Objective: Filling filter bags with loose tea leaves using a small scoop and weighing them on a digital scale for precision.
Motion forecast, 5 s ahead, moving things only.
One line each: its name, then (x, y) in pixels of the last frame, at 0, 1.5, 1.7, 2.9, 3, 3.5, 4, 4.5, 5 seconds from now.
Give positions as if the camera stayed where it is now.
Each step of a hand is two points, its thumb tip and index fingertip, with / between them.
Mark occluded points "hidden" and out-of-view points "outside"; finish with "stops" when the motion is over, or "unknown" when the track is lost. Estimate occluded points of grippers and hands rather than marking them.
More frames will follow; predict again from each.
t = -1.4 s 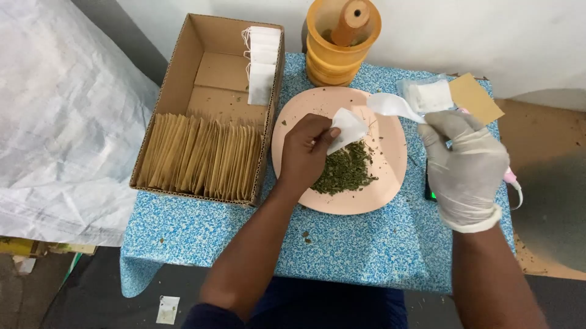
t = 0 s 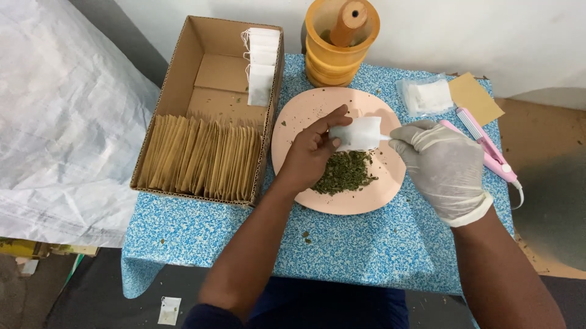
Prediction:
white filter tea bag: (356, 134) (357, 135) (359, 135) (349, 130) (349, 128) (338, 115) (329, 117) (338, 120) (338, 122)
small white plastic spoon: (385, 138) (385, 144) (386, 143) (391, 140) (394, 138) (403, 136) (358, 156) stops
left hand: (338, 142)/(350, 123) (338, 135)/(348, 108) (339, 135)/(348, 109) (330, 128)/(339, 106) (329, 127)/(337, 102) (317, 122)/(320, 99) (302, 118)/(308, 98) (324, 127)/(320, 103) (325, 128)/(320, 103)
right hand: (393, 140)/(393, 134) (386, 146)/(389, 139) (391, 147)/(391, 138) (401, 148)/(399, 139) (403, 147)/(402, 136) (411, 144)/(411, 135) (365, 134)/(375, 121) (355, 135)/(371, 112) (364, 125)/(373, 107)

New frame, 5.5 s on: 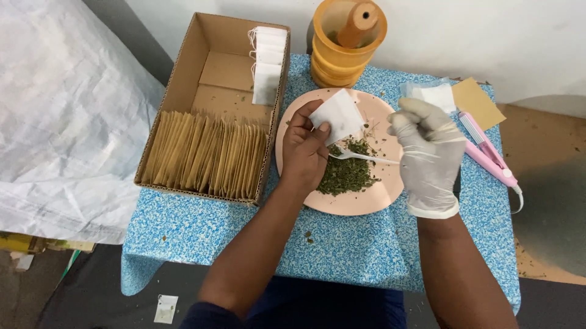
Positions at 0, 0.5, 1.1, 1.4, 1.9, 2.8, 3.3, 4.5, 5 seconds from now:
white filter tea bag: (337, 116) (348, 119) (358, 133) (359, 136) (380, 151) (366, 153) (362, 148) (366, 153) (372, 160)
left hand: (321, 125)/(317, 106) (330, 123)/(333, 113) (340, 129)/(350, 122) (363, 149)/(365, 129) (364, 153)/(369, 143) (361, 146)/(361, 143) (354, 142)/(356, 139) (358, 145)/(359, 143) (366, 154)/(366, 150)
right hand: (389, 116)/(402, 100) (365, 123)/(368, 119) (372, 131)/(373, 127) (373, 133)/(376, 129) (395, 146)/(396, 146) (482, 186)/(462, 175) (466, 184)/(451, 177) (483, 186)/(490, 169) (383, 169)/(398, 149)

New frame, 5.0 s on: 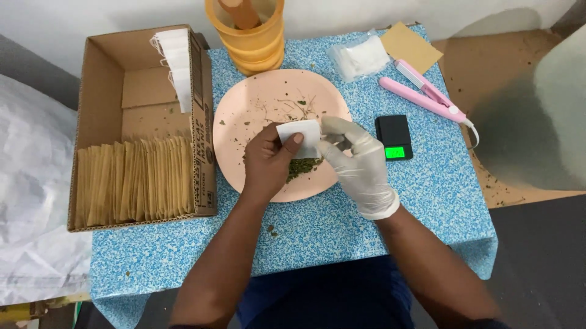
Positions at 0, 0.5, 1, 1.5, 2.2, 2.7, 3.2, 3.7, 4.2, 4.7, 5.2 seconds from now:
white filter tea bag: (300, 139) (365, 122) (399, 121) stops
left hand: (296, 134)/(297, 130) (296, 133)/(297, 123) (293, 132)/(297, 124) (294, 132)/(298, 125) (294, 130)/(298, 124) (293, 129)/(297, 124) (294, 130)/(296, 122) (298, 137)/(301, 122) (299, 137)/(298, 121) (267, 118)/(269, 116) (259, 116)/(266, 112)
right hand: (318, 144)/(325, 120) (375, 122)/(385, 97) (410, 115)/(419, 97) (412, 111)/(418, 98) (449, 109)/(445, 100) (451, 108)/(447, 101) (454, 107)/(451, 101) (341, 129)/(343, 114) (294, 132)/(302, 103) (369, 108)/(364, 96) (397, 108)/(395, 101)

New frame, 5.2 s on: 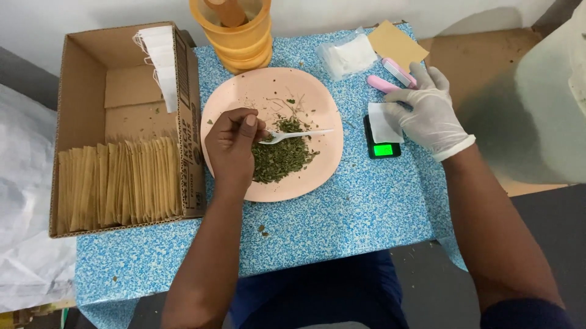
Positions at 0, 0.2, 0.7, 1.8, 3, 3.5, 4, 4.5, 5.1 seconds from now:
white filter tea bag: (385, 122) (385, 123) (386, 127) (251, 120) (265, 125) stops
left hand: (248, 116)/(255, 112) (247, 117)/(253, 113) (245, 116)/(251, 112) (238, 114)/(238, 112) (257, 117)/(255, 117) stops
right hand: (386, 107)/(383, 100) (381, 108)/(379, 102) (389, 103)/(382, 110) (289, 100)/(287, 98) (402, 135)/(399, 109) (392, 138)/(385, 129) (391, 137)/(386, 131) (414, 137)/(396, 133) (408, 140)/(395, 144)

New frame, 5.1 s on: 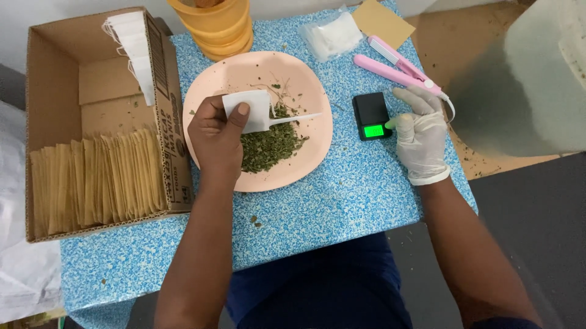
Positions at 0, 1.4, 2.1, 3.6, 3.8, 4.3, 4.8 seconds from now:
white filter tea bag: (248, 111) (271, 122) (274, 124) (280, 129) (277, 128) (277, 130) (291, 137)
left hand: (239, 103)/(238, 103) (263, 115)/(262, 113) (267, 118)/(264, 114) (275, 120)/(271, 119) (272, 118)/(270, 114) (277, 122)/(270, 106) (269, 118)/(279, 121)
right hand: (398, 116)/(386, 123) (297, 129)/(304, 102) (294, 124)/(306, 101) (286, 134)/(302, 104) (297, 131)/(307, 106) (280, 139)/(292, 115) (272, 137)/(307, 86)

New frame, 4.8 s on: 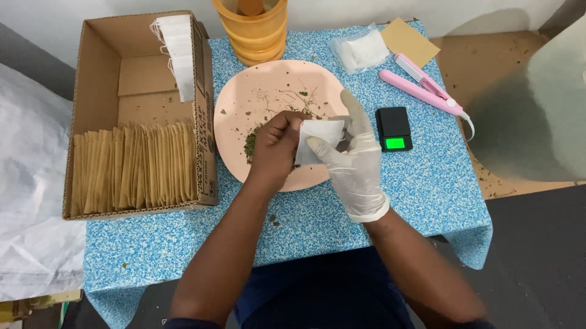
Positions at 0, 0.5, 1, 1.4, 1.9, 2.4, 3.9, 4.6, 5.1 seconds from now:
white filter tea bag: (319, 141) (311, 132) (309, 126) (311, 128) (401, 104) (403, 111) (396, 112) stops
left hand: (299, 121)/(308, 125) (294, 116)/(295, 114) (295, 114)/(288, 106) (304, 122)/(291, 107) (301, 118)/(296, 101) (299, 118)/(296, 103) (292, 115)/(292, 101) stops
right hand: (303, 138)/(340, 94) (311, 144)/(341, 103) (318, 144)/(336, 111) (323, 143)/(341, 113) (409, 122)/(430, 94) (414, 121)/(428, 99) (431, 117)/(436, 102) stops

